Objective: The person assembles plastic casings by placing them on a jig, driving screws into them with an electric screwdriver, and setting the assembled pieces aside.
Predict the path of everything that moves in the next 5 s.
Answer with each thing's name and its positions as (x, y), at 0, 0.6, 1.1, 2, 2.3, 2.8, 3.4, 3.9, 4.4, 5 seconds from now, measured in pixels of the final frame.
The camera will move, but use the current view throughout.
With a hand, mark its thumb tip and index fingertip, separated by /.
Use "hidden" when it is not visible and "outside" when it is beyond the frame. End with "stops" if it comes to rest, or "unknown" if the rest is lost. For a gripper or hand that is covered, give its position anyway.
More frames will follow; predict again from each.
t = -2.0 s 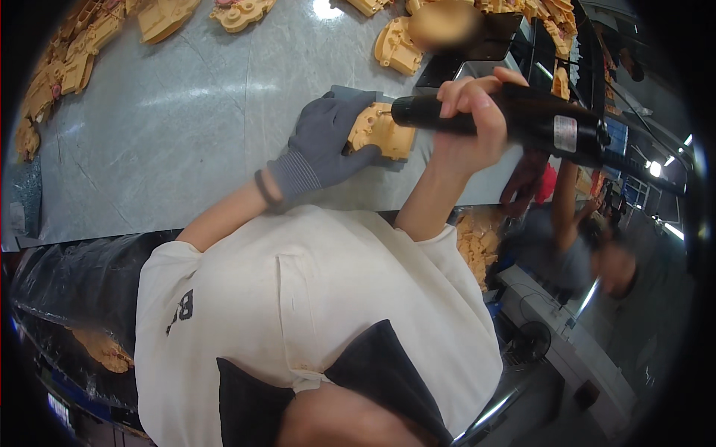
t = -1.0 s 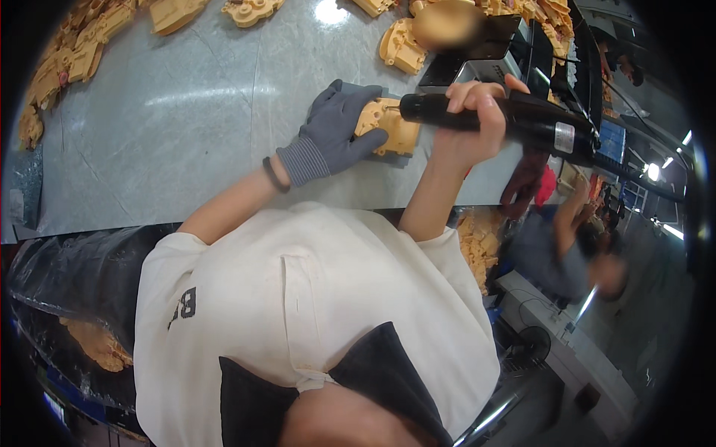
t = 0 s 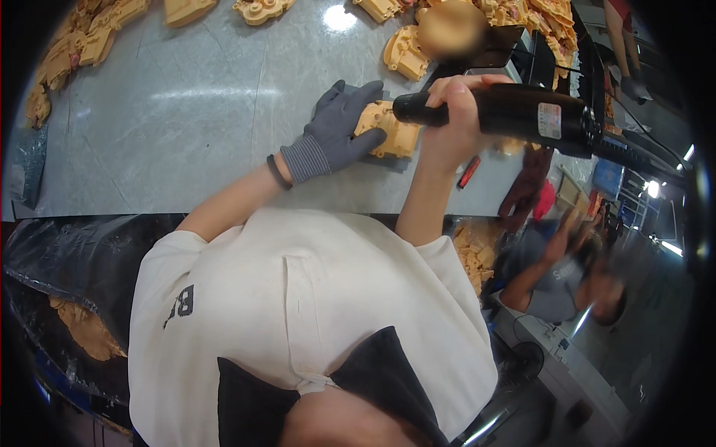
black electric screwdriver: (498, 112) (540, 222) (526, 203) (496, 121) (500, 136) (526, 187) (517, 192) (519, 203) (521, 201) (497, 226)
yellow plastic casing: (388, 129) (389, 119) (312, 52) hidden hidden hidden hidden hidden hidden hidden
yellow plastic casing: (450, 28) (450, 28) (450, 28) (450, 28) (450, 28) (450, 28) (333, 115) (378, 132) (373, 142) (376, 136)
left hand: (379, 133)/(375, 84) (349, 139)/(360, 87) (306, 73)/(287, 29) (17, 243)/(19, 257) (336, 33)/(348, 8) (390, 47)/(417, 37) (370, 54)/(381, 49) (379, 151)/(399, 101) (356, 162)/(406, 126) (366, 161)/(379, 113)
right hand: (446, 80)/(484, 68) (568, 243)/(586, 232) (552, 212)/(569, 192) (487, 94)/(504, 98) (496, 109)/(513, 111) (538, 176)/(554, 167) (531, 185)/(545, 177) (535, 197)/(547, 188) (540, 200)/(555, 187) (465, 202)/(512, 195)

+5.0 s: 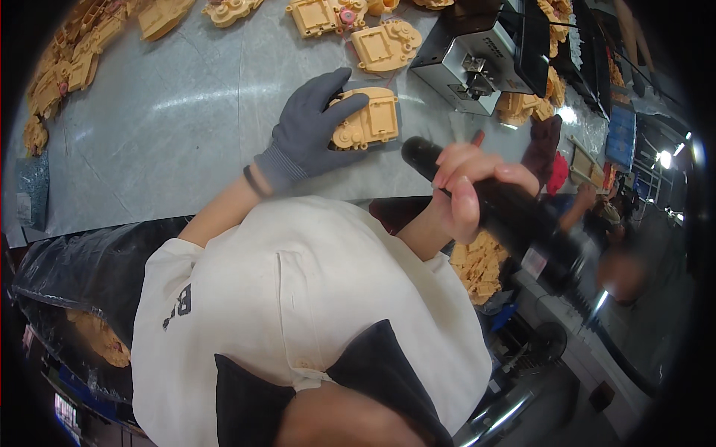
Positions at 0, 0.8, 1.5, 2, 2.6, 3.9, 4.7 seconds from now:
black electric screwdriver: (498, 207) (498, 200) (498, 189) (496, 182) (500, 179) (497, 169) (569, 133)
left hand: (360, 147)/(366, 96) (383, 146)/(389, 95) (384, 145)/(387, 97) (386, 143)/(383, 98) (386, 143)/(383, 97) (378, 145)/(390, 97) (354, 146)/(364, 91)
right hand: (460, 182)/(512, 170) (468, 189)/(508, 162) (462, 175)/(507, 149) (461, 167)/(503, 134) (463, 167)/(502, 133) (442, 145)/(491, 122) (566, 105)/(590, 109)

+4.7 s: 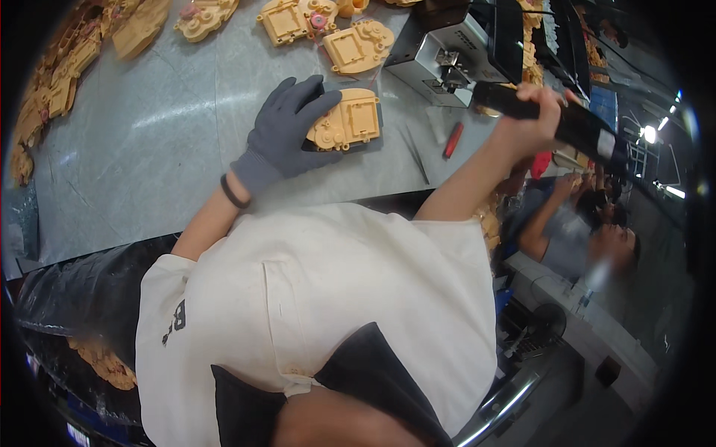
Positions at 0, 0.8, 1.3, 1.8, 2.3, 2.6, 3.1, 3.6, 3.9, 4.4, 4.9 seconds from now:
black electric screwdriver: (548, 117) (458, 181) (428, 167) (468, 176) (521, 100) (470, 104) (451, 69) (449, 69) (530, 173) (503, 169) (508, 188)
yellow plastic casing: (345, 121) (348, 116) (349, 115) (346, 116) (347, 118) (343, 116) (346, 119) (347, 117) (359, 119) hidden hidden
yellow plastic casing with pink gear: (206, 16) (206, 16) (206, 16) (206, 16) (206, 16) (206, 16) (206, 16) (206, 16) (206, 16) (206, 16) (357, 108)
left hand: (333, 148)/(339, 93) (337, 148)/(343, 87) (337, 148)/(340, 89) (333, 143)/(336, 87) (332, 149)/(335, 90) (337, 147)/(330, 83) (336, 150)/(330, 86) (338, 152)/(334, 87) (340, 130)/(331, 86) (78, 82)/(109, 29) (337, 120)/(353, 70)
right hand: (542, 90)/(567, 91) (422, 172)/(466, 127) (356, 149)/(402, 120) (441, 168)/(478, 133) (496, 71)/(520, 68) (416, 74)/(460, 36) (390, 45)/(426, 26) (379, 54)/(416, 30) (554, 177)/(595, 152) (517, 159)/(529, 142) (517, 175)/(529, 163)

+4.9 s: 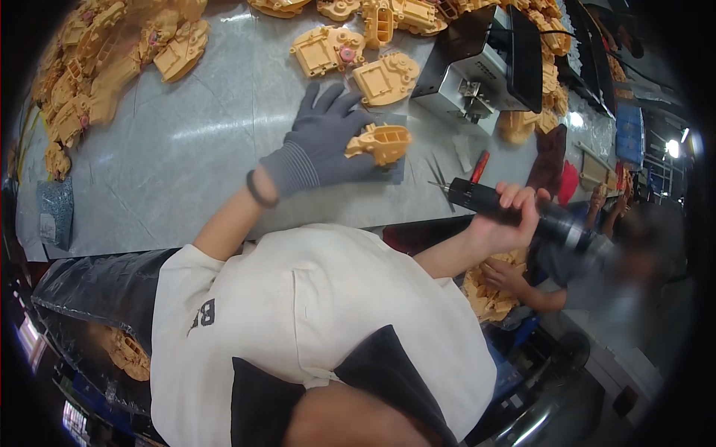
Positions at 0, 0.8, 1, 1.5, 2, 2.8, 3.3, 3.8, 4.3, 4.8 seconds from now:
black electric screwdriver: (524, 216) (519, 215) (517, 215) (512, 210) (551, 160) (501, 199) (491, 174) (515, 167) (538, 128) (465, 200)
left hand: (363, 154)/(375, 106) (367, 169)/(390, 123) (363, 170)/(389, 123) (363, 180)/(384, 130) (379, 176)/(400, 130) (366, 172)/(368, 126) (367, 175)/(371, 126) (366, 171)/(368, 122) (365, 174)/(369, 125) (366, 173)/(371, 128)
right hand: (532, 203)/(544, 190) (526, 204)/(538, 188) (524, 204)/(536, 189) (517, 197)/(530, 182) (552, 135)/(575, 133) (473, 175)/(513, 154) (448, 149)/(480, 135) (501, 149)/(529, 127) (515, 101)/(538, 94) (418, 180)/(458, 149)

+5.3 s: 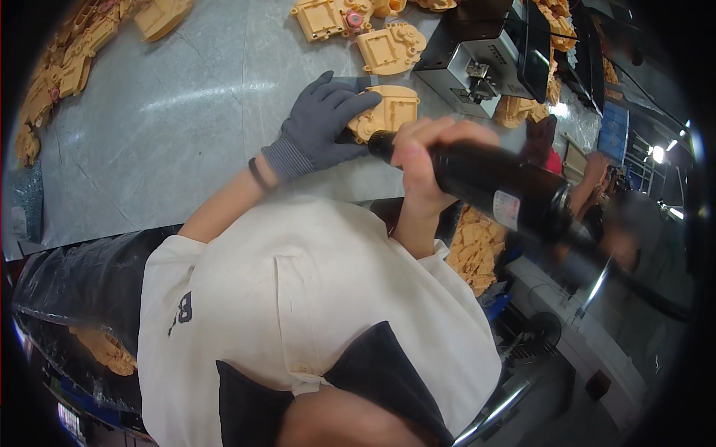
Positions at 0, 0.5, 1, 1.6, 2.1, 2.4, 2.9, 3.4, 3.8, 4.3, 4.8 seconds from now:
black electric screwdriver: (470, 173) (567, 130) (521, 140) (502, 76) (490, 77) (495, 95) (539, 179) (538, 206) (520, 181) (510, 186) (510, 180)
yellow plastic casing with pink gear: (383, 113) (380, 114) (379, 114) (379, 115) (379, 114) (380, 114) (71, 378) hidden hidden hidden hidden
yellow plastic casing with pink gear: (331, 17) (331, 17) (331, 17) (331, 17) (331, 17) (331, 17) (331, 17) (329, 29) (321, 26) (351, 41) (391, 111)
left hand: (363, 143)/(376, 96) (367, 147)/(375, 96) (369, 138)/(368, 85) (364, 141)/(367, 85) (369, 140)/(368, 85) (377, 124)/(364, 79) (31, 311)/(51, 337) (311, 47)/outside (310, 56)/(310, 15) (340, 90)/outside (395, 133)/(432, 89)
right hand: (404, 140)/(453, 128) (560, 99)/(581, 103) (491, 112)/(529, 90) (440, 45)/(476, 34) (420, 46)/(447, 48) (469, 69)/(494, 54) (555, 167)/(564, 157) (543, 189)/(555, 183) (523, 165)/(536, 158) (508, 166)/(522, 160) (505, 158)/(521, 153)

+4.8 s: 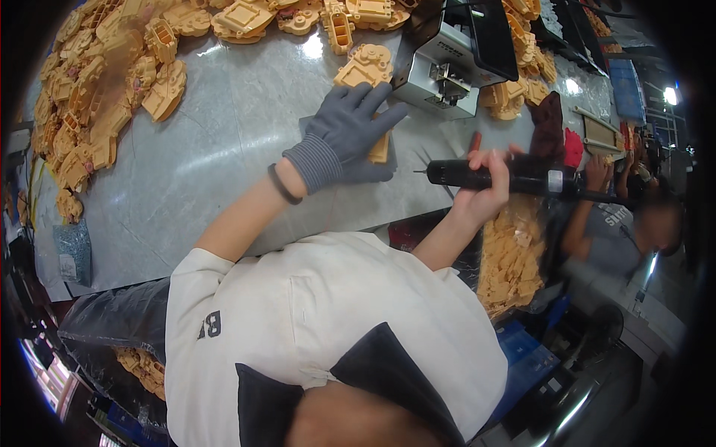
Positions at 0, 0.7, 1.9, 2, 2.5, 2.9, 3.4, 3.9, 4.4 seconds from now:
black electric screwdriver: (506, 177) (524, 162) (520, 129) (505, 157) (467, 139) (456, 134) (552, 122) (479, 160) (426, 149)
yellow plastic casing with pink gear: (369, 140) (361, 138) (356, 136) stops
left hand: (382, 159)/(401, 108) (347, 169)/(354, 121) (354, 162)/(341, 114) stops
right hand: (493, 155)/(512, 145) (509, 138)/(530, 126) (483, 96)/(508, 78) (468, 133)/(502, 105) (416, 124)/(448, 97) (392, 122)/(427, 104) (531, 89)/(558, 85) (441, 138)/(487, 106) (355, 142)/(392, 108)

